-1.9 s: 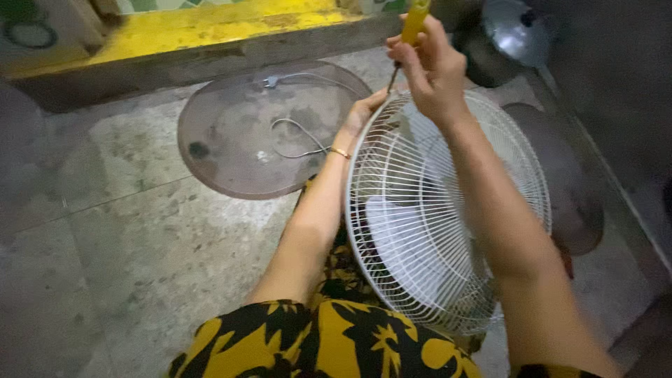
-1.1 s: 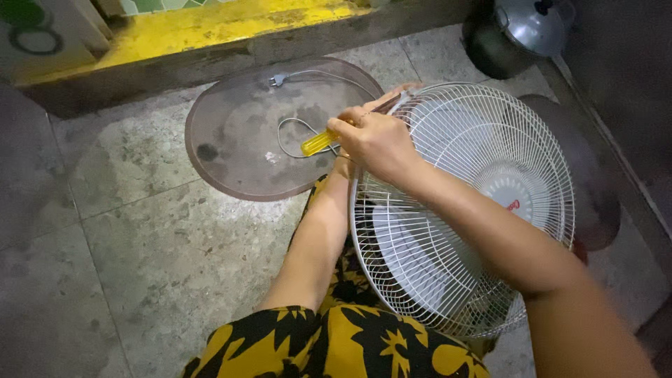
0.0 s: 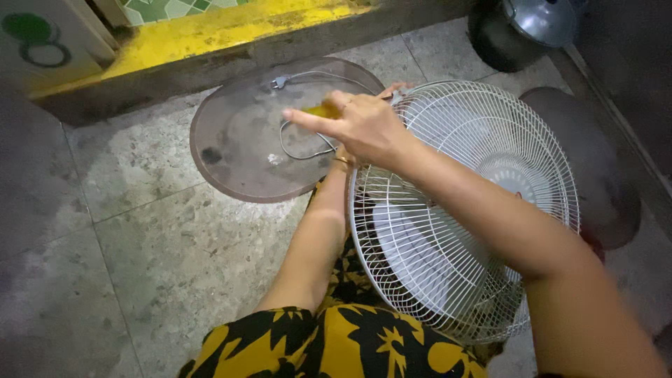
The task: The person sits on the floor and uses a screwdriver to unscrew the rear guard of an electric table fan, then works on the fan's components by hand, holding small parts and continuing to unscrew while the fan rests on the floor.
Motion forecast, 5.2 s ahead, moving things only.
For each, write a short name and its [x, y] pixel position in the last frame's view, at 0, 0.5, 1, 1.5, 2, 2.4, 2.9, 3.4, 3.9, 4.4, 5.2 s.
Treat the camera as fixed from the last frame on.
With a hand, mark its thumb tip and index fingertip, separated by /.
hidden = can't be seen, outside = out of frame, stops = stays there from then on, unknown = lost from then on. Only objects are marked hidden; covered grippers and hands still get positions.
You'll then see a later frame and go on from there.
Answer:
white electric table fan: [464, 210] [462, 211] [458, 210] [465, 205] [485, 209] [495, 210] [487, 215] [481, 217] stops
yellow-handled screwdriver: [338, 108] [337, 121] [341, 130] [365, 125] [409, 135] [402, 130] [360, 130] [357, 123] [359, 135] stops
left hand: [365, 110]/[376, 87] [372, 111]/[387, 83] [378, 126]/[380, 91] [381, 87]/[399, 74] [416, 77]/[432, 71] [420, 88]/[433, 77] [396, 108]/[414, 86] [398, 104]/[408, 84] [408, 85]/[425, 80] [369, 120]/[397, 94] [402, 83]/[416, 74]
right hand: [328, 124]/[286, 117] [316, 144]/[296, 142] [319, 160]/[308, 153] [351, 136]/[342, 125] [403, 156]/[403, 151] [386, 153]/[388, 125] [350, 149]/[354, 134] [344, 137]/[298, 147] [333, 170]/[329, 165] [339, 178]/[316, 158] [335, 179]/[320, 170]

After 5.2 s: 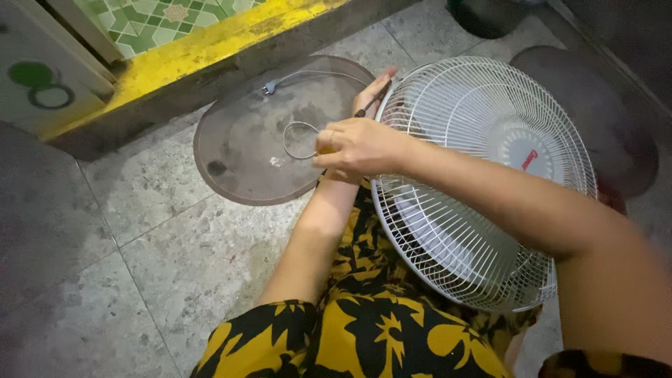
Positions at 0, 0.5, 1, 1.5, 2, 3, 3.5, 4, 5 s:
left hand: [386, 66]/[399, 55] [386, 68]/[400, 55] [382, 73]/[395, 68] [377, 77]/[389, 70] [377, 78]/[390, 73] [386, 79]/[399, 73] [383, 80]/[395, 73] [382, 82]/[392, 75] [379, 79]/[387, 75]
right hand: [335, 168]/[319, 162] [328, 176]/[320, 168] [331, 175]/[321, 167] [325, 170]/[317, 164] [315, 163]/[317, 161] [321, 169]/[322, 167] [320, 181]/[318, 169] [315, 179]/[312, 169] [322, 167]/[305, 157]

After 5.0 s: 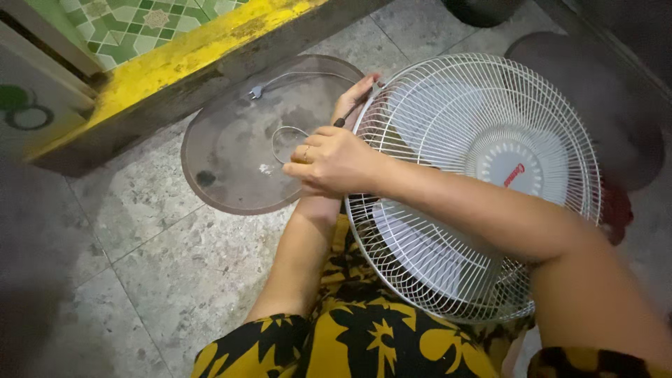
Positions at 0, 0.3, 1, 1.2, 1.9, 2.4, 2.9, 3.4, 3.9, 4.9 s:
white electric table fan: [472, 187] [475, 185] [489, 176] [487, 176] [480, 185] [474, 180] [469, 134] [456, 135] [493, 126] [512, 129]
yellow-handled screwdriver: [336, 128] [340, 132] [367, 139] [361, 142] hidden hidden hidden [563, 117] [634, 59] [419, 63]
left hand: [368, 79]/[376, 74] [371, 74]/[382, 70] [381, 72]/[396, 68] [376, 76]/[392, 66] [375, 81]/[388, 76] [364, 81]/[378, 79] [358, 50]/[368, 49] [346, 87]/[350, 92] [387, 75]/[389, 77] [403, 85]/[403, 83]
right hand: [307, 179]/[289, 170] [320, 184]/[303, 173] [355, 198]/[352, 167] [345, 197]/[343, 170] outside [600, 242]/[581, 231] [590, 130]/[568, 144] [543, 100]/[518, 122] [638, 56]/[643, 53] [422, 98]/[433, 66]

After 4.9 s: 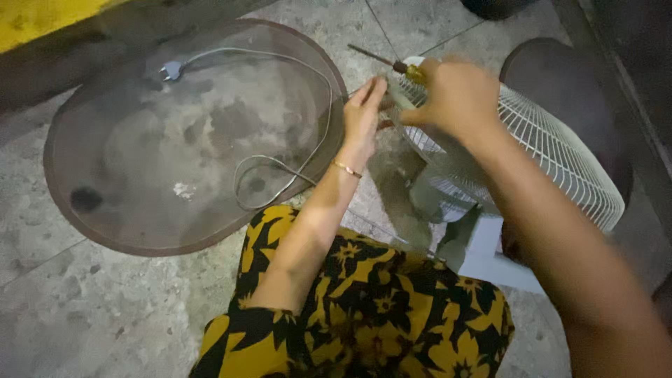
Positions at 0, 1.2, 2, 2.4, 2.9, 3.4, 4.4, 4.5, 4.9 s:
white electric table fan: [499, 163] [502, 163] [502, 163] [504, 165] [503, 164] [502, 162] [497, 147] stops
yellow-handled screwdriver: [407, 70] [445, 114] [428, 105] [427, 107] [428, 108] [433, 108] [427, 103] [425, 100] [428, 105]
left hand: [382, 83]/[382, 78] [396, 87]/[395, 78] [395, 88]/[395, 78] [395, 90]/[396, 79] [394, 88]/[394, 78] [394, 87]/[393, 76] [389, 69]/[389, 62] [388, 67]/[390, 59] [385, 65]/[386, 56]
right hand: [404, 116]/[424, 74] [457, 126]/[457, 109] [439, 128]/[433, 103] [438, 117]/[452, 109] [435, 136]/[458, 106] [444, 133]/[462, 102] [434, 109]/[447, 81] [424, 100]/[441, 87] [425, 100]/[440, 68]

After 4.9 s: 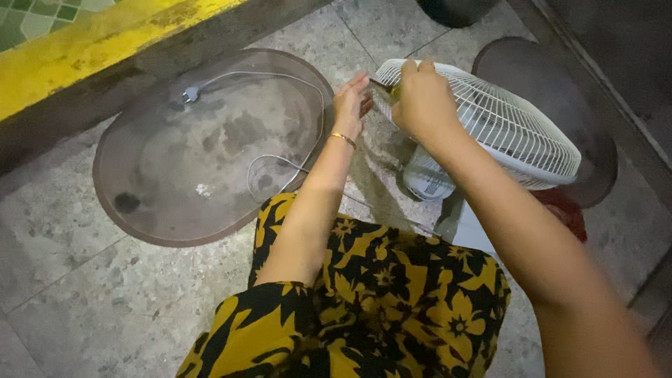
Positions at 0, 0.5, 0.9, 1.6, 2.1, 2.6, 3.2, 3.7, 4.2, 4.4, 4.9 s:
yellow-handled screwdriver: [397, 92] [395, 92] [394, 94] [397, 92] [398, 90] [397, 92] [392, 95] [398, 97] [402, 93] [399, 95] [409, 84]
left hand: [368, 74]/[368, 66] [368, 73]/[367, 65] [367, 73]/[366, 66] [372, 70]/[372, 64] [370, 71]/[371, 63] [371, 70]/[371, 65] [375, 70]/[375, 66] [378, 69]/[377, 64] [380, 69]/[381, 67] stops
right hand: [396, 91]/[405, 64] [396, 94]/[404, 76] [393, 109]/[406, 74] [391, 91]/[407, 88] [395, 98]/[406, 94] [392, 91]/[404, 86] [385, 99]/[392, 98] [385, 110]/[395, 103] [406, 98]/[408, 90] [398, 108]/[400, 95] [398, 97]/[423, 89]

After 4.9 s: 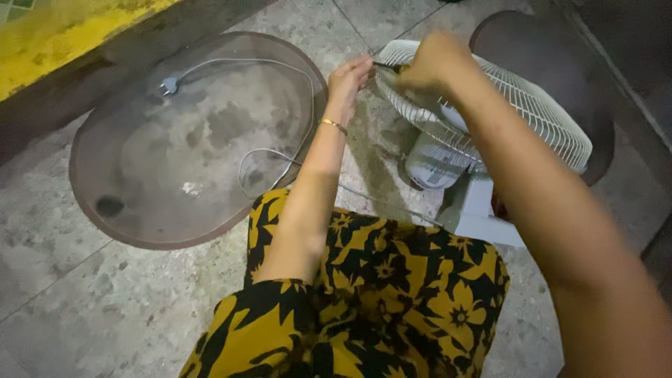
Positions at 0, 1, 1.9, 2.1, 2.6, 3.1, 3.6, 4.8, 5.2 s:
white electric table fan: [478, 126] [500, 132] [500, 138] [497, 138] [495, 137] [497, 139] [488, 138] [499, 139] [502, 141]
yellow-handled screwdriver: [404, 69] [440, 81] [438, 91] [440, 85] [482, 69] [464, 50] [418, 49] [436, 10] [451, 80]
left hand: [375, 54]/[376, 50] [409, 79]/[409, 71] [406, 74]/[406, 65] [407, 73]/[407, 64] [409, 74]/[411, 66] [406, 74]/[405, 69] [407, 75]/[409, 70] stops
right hand: [393, 83]/[419, 74] [449, 97]/[459, 94] [435, 94]/[461, 101] [437, 80]/[448, 109] [480, 83]/[500, 75] [468, 66]/[484, 55] [415, 79]/[435, 51] [433, 19]/[430, 15] [462, 101]/[473, 79]

